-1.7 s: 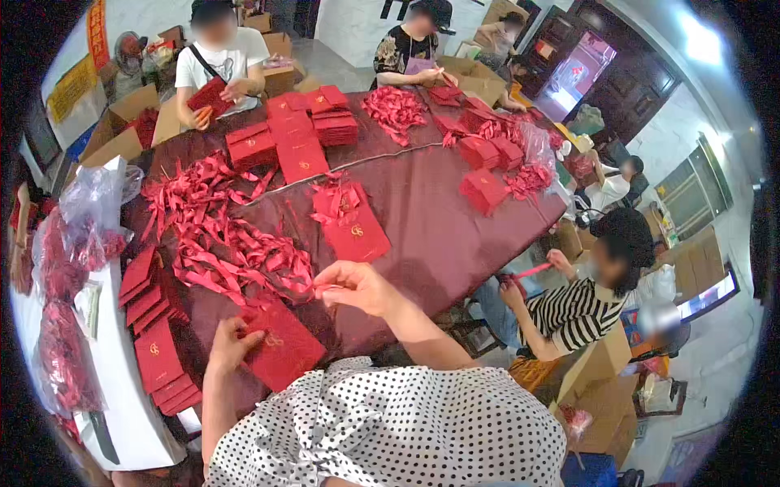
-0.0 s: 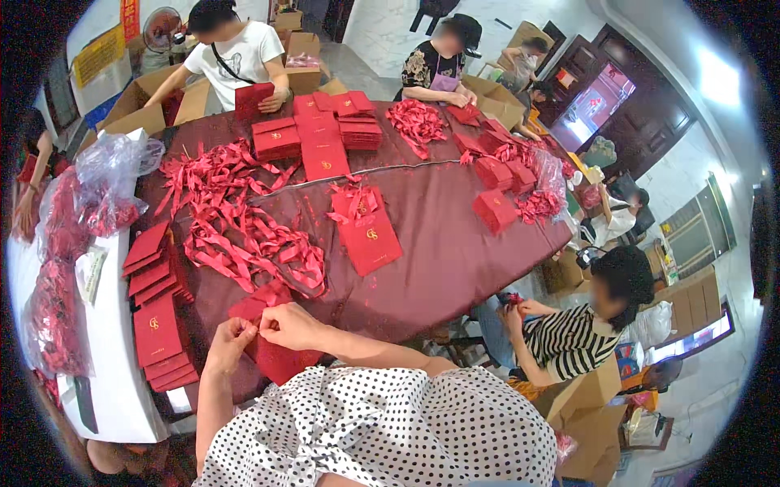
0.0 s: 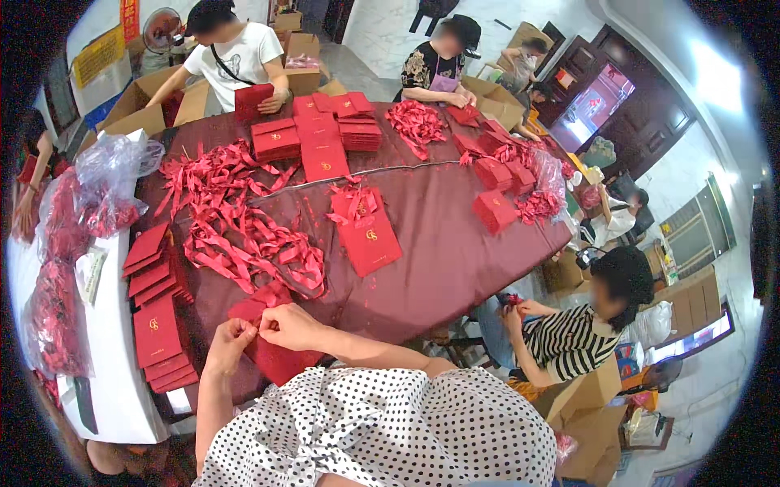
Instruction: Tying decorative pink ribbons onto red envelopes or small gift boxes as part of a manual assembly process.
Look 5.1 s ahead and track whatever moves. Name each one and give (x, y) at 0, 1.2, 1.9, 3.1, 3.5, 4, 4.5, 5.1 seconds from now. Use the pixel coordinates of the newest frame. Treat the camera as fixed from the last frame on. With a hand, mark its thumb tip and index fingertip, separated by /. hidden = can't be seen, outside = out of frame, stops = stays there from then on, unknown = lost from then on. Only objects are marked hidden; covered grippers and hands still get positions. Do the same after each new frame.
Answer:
red paper gift bag with gold logo: (283, 353) (274, 349) (281, 357) (364, 253) stops
red paper gift bag with gold logo: hidden hidden hidden (268, 329) (277, 336) (262, 340) (269, 339) (280, 343)
pink satin ribbon: (271, 304) (263, 301) (263, 303) (349, 216) (348, 225) stops
pink satin ribbon: hidden hidden hidden hidden (299, 266) (330, 297) (335, 299) (282, 297)
left hand: (254, 329)/(252, 332) (246, 326)/(244, 327) (264, 337)/(263, 331) (245, 305)/(236, 299) (270, 321)/(263, 313) (244, 317)/(239, 316) (251, 312)/(244, 309) (266, 309)/(264, 309)
right hand: (264, 332)/(266, 329) (256, 330)/(259, 323) (268, 342)/(273, 330) (362, 239)/(364, 229) (281, 258)/(283, 248) (337, 311)/(339, 305) (321, 330)/(318, 322) (290, 305)/(291, 301)

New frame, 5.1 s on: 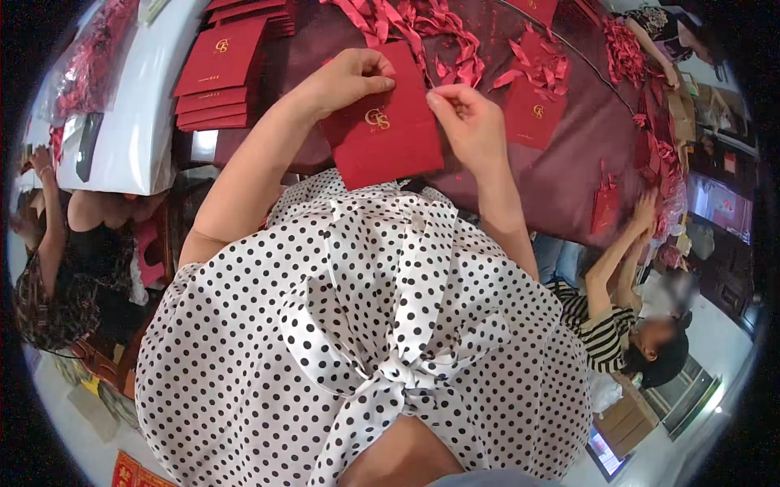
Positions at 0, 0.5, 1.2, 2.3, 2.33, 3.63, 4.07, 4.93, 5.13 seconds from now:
red paper gift bag with gold logo: (383, 131) (382, 139) (385, 138) (388, 130) (384, 128) (386, 141) (382, 143) (370, 151) (368, 155)
pink satin ribbon: (429, 83) (413, 89) (407, 95) (390, 71) (391, 69) (396, 86) (390, 83) (388, 80) (422, 99)
left hand: (394, 83)/(391, 82) (390, 96)/(390, 94) (401, 88)/(399, 93) (357, 59)/(366, 60) (362, 61)/(373, 59) (370, 84)/(378, 89) (369, 82)/(381, 85) (370, 84)/(377, 82) (357, 89)/(352, 93)
right hand: (433, 98)/(435, 94) (416, 97)/(422, 96) (410, 99)/(416, 94) (425, 114)/(438, 104) (423, 114)/(436, 105) (413, 109)/(409, 95) (393, 106)/(392, 99) (380, 108)/(381, 108) (370, 119)/(369, 109)

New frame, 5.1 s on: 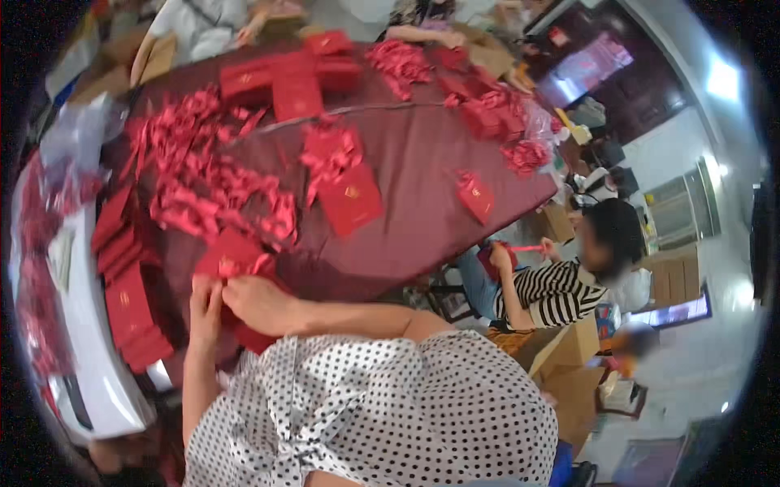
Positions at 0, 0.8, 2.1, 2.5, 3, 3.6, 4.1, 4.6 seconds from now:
pink satin ribbon: (258, 265) (255, 273) (244, 268) (248, 268) (254, 268) (255, 263) (232, 270) (238, 266)
left hand: (220, 286)/(219, 289) (217, 288)/(219, 292) (223, 290)/(222, 293) (223, 294)/(223, 296) (226, 298)/(223, 302) (226, 303)/(222, 302) (220, 293)/(228, 288) (222, 285)/(228, 290)
right hand: (237, 304)/(233, 297) (231, 304)/(233, 300) (236, 295)/(240, 292) (236, 300)/(238, 295) (236, 306)/(238, 301) (239, 301)/(241, 295) (236, 299)/(240, 297) (242, 288)/(244, 285)

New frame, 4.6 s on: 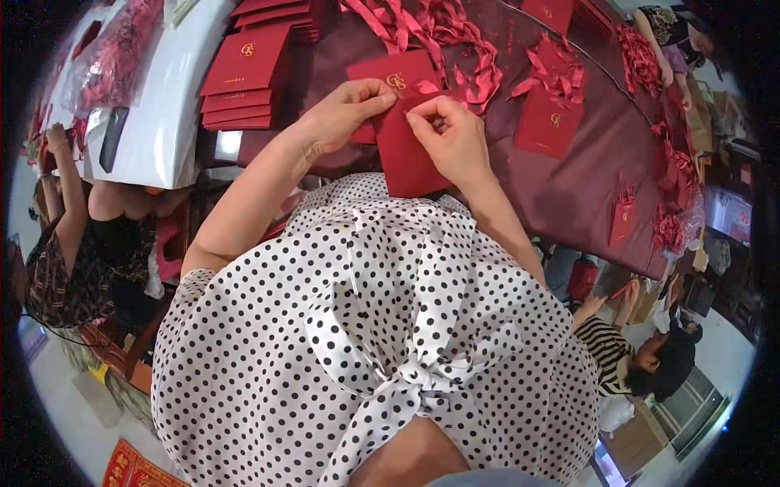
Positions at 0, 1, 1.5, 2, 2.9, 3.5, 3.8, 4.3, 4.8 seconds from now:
red paper gift bag with gold logo: (412, 152) (406, 159) (404, 156) (398, 170) (395, 180) (442, 149) (417, 142) (390, 133) (399, 142)
pink satin ribbon: (428, 91) (441, 94) (440, 98) (443, 118) (425, 116) (412, 115) (429, 77) hidden hidden
left hand: (396, 97)/(396, 106) (392, 126)/(413, 121) (413, 122)/(416, 110) (403, 154)/(405, 148) (405, 155)/(407, 149) (357, 72)/(359, 87) (419, 90)/(435, 56) (411, 96)/(403, 86) (405, 102)/(405, 95)
right hand: (414, 115)/(418, 114) (419, 137)/(431, 122) (431, 154)/(435, 152) (425, 166)/(431, 161) (426, 185)/(434, 176) (440, 197)/(466, 166) (446, 83)/(426, 84) (455, 63)/(462, 63) (437, 97)/(439, 89)

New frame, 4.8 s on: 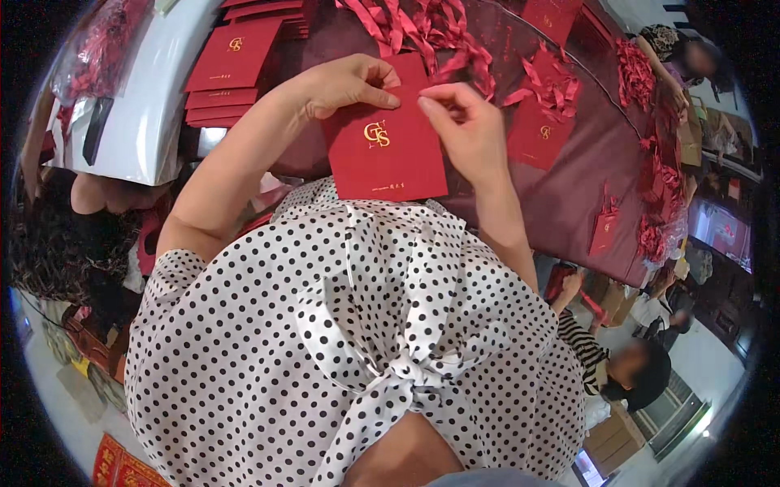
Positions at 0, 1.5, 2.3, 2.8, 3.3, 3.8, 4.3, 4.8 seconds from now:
red paper gift bag with gold logo: (388, 144) (393, 152) (382, 158) (374, 149) (374, 149) (390, 142) (399, 136) (410, 146)
pink satin ribbon: (441, 80) (465, 73) (415, 104) (419, 107) (414, 100) (392, 77) (433, 88) (506, 141)
left hand: (397, 104)/(397, 97) (407, 94)/(400, 97) (397, 100)/(397, 106) (392, 121)/(397, 118) (389, 123)/(391, 125) (361, 42)/(365, 39) (378, 100)/(362, 91) (393, 111)/(380, 107)
right hand: (429, 101)/(431, 93) (421, 107)/(428, 112) (412, 122)/(420, 113) (403, 133)/(418, 115) (398, 141)/(410, 128) (415, 129)/(435, 129) (449, 126)/(454, 107) (536, 152)/(528, 140)

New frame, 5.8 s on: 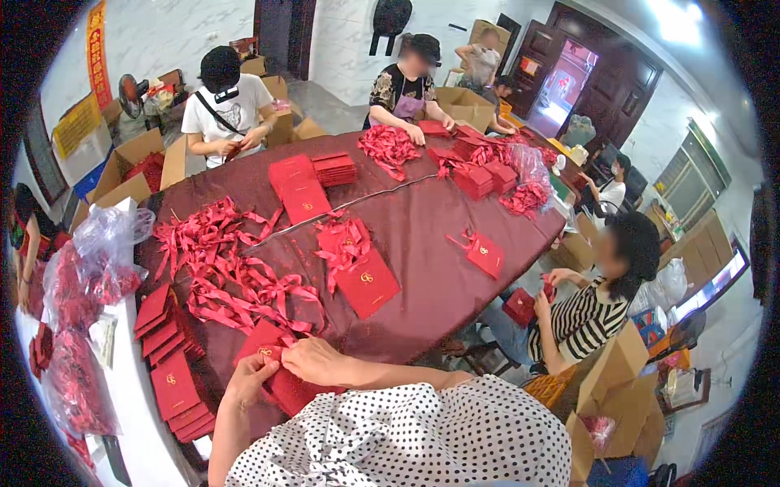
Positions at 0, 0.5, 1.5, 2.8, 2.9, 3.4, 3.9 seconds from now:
left hand: (276, 362)/(278, 364) (271, 369)/(270, 368) (269, 366)/(271, 367) (266, 367)/(267, 367) (268, 368)/(270, 367) (274, 360)/(275, 355) (286, 358)/(291, 356)
right hand: (287, 362)/(293, 360) (280, 366)/(283, 364) (274, 367)/(276, 364) (273, 367)/(275, 363) (274, 368)/(276, 365) (282, 359)/(284, 358) (295, 361)/(291, 352)

